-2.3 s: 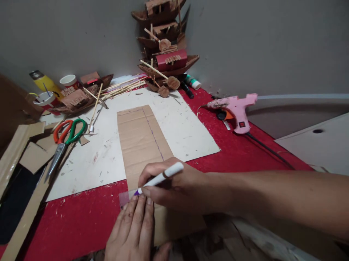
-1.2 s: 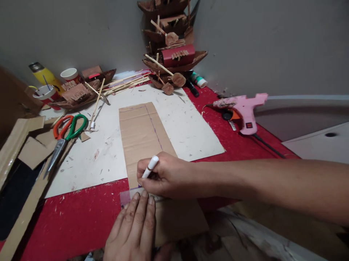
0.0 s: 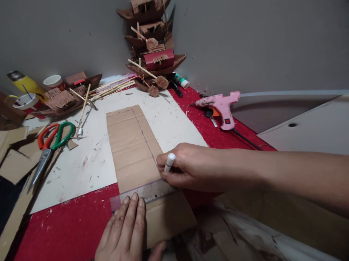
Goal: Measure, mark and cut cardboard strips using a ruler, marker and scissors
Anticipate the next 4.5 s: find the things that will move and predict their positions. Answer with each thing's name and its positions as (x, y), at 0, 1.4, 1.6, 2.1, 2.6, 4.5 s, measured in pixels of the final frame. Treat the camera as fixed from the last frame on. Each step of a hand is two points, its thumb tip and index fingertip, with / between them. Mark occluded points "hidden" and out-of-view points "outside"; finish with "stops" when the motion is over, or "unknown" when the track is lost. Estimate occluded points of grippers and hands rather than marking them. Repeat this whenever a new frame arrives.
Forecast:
marked cardboard sheet: (142, 167) (142, 167) (142, 167) (142, 167) (156, 171) outside
white marker with purple tip: (169, 164) (228, 164) (217, 136) (194, 150) (188, 157) (153, 117)
clear plastic ruler: (146, 194) (159, 161) (166, 130) (160, 124) (156, 121) (156, 121)
left hand: (153, 230)/(144, 202) (114, 230)/(108, 206) (88, 189)/(82, 169) (110, 145)/(102, 143) (134, 144)/(128, 146) outside
right hand: (163, 173)/(175, 181) (212, 170)/(201, 153) (205, 141)/(203, 125) (187, 154)/(179, 137) (186, 161)/(174, 144) (156, 127)/(150, 117)

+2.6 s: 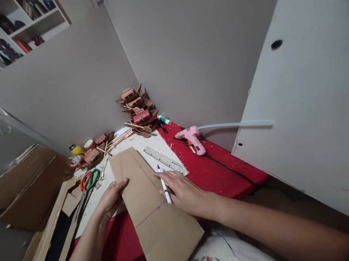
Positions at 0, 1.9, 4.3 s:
marked cardboard sheet: (148, 199) (57, 184) hidden
white marker with purple tip: (164, 186) (146, 158) (134, 148)
left hand: (130, 180)/(129, 182) (71, 186)/(64, 182) unknown
right hand: (163, 189)/(154, 177) (150, 164)/(146, 158) (90, 185)/(89, 184)

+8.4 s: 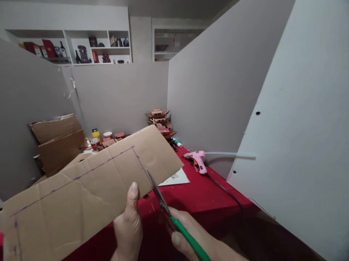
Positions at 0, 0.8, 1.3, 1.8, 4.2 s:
marked cardboard sheet: (90, 192) (102, 188) (102, 190) (102, 195) (102, 196)
left hand: (135, 187)/(128, 186) (140, 180)/(128, 173) (145, 186)/(127, 175) (140, 185)/(131, 183) (144, 194)/(134, 189)
right hand: (170, 238)/(163, 225) (165, 223)/(172, 239) (170, 227)/(171, 238) (167, 224)/(175, 241) (161, 213)/(173, 233)

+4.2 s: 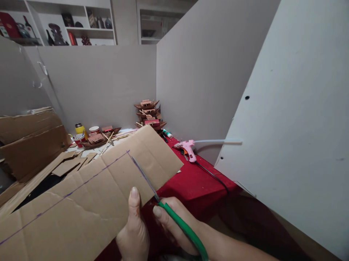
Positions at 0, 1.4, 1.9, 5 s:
marked cardboard sheet: (85, 202) (106, 194) (76, 187) (89, 186)
green and orange scissors: (160, 202) (161, 203) (163, 224) (159, 189)
left hand: (133, 193)/(122, 187) (131, 189)/(121, 183) (109, 177)/(110, 182) (134, 193)/(129, 184)
right hand: (152, 212)/(165, 230) (160, 214)/(156, 222) (172, 236)/(162, 249) (155, 191)/(161, 215)

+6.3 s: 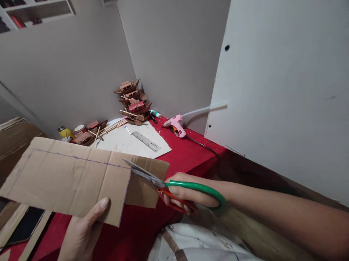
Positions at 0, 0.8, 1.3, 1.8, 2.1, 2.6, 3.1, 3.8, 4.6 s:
marked cardboard sheet: (82, 181) (85, 180) (89, 182) (93, 183) (97, 181) (95, 180) (100, 180) (103, 180) (108, 183)
green and orange scissors: (163, 186) (159, 190) (162, 194) (164, 196) (165, 198) (164, 195) (162, 193) (165, 195) (167, 199)
left hand: (108, 199)/(96, 178) (103, 203)/(100, 181) (104, 205)/(101, 182) (106, 205)/(103, 183) (102, 197)/(99, 181) (100, 194)/(92, 177) (107, 194)/(95, 175) (110, 194)/(101, 176) (117, 197)/(105, 179)
right hand: (166, 187)/(171, 205) (164, 199)/(178, 208) (163, 198)/(179, 214) (164, 203)/(186, 217) (165, 206)/(188, 221) (166, 207)/(182, 210) (161, 202)/(179, 209) (164, 204)/(182, 210) (165, 205)/(187, 221)

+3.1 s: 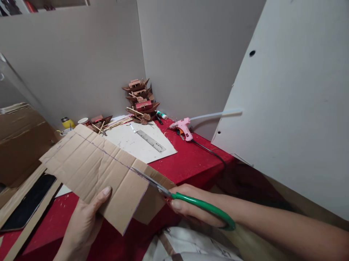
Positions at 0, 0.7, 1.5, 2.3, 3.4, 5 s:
marked cardboard sheet: (104, 174) (106, 175) (112, 178) (117, 184) (122, 190) (127, 200)
green and orange scissors: (169, 194) (172, 196) (174, 201) stops
left hand: (111, 189)/(98, 169) (114, 190)/(104, 170) (121, 194)/(108, 173) (124, 199)/(113, 177) (123, 195)/(107, 175) (116, 192)/(100, 173)
right hand: (169, 204)/(185, 213) (172, 206)/(189, 213) (174, 207)/(194, 226) (175, 207)/(196, 231) (172, 208)/(194, 231) (172, 226)/(179, 222)

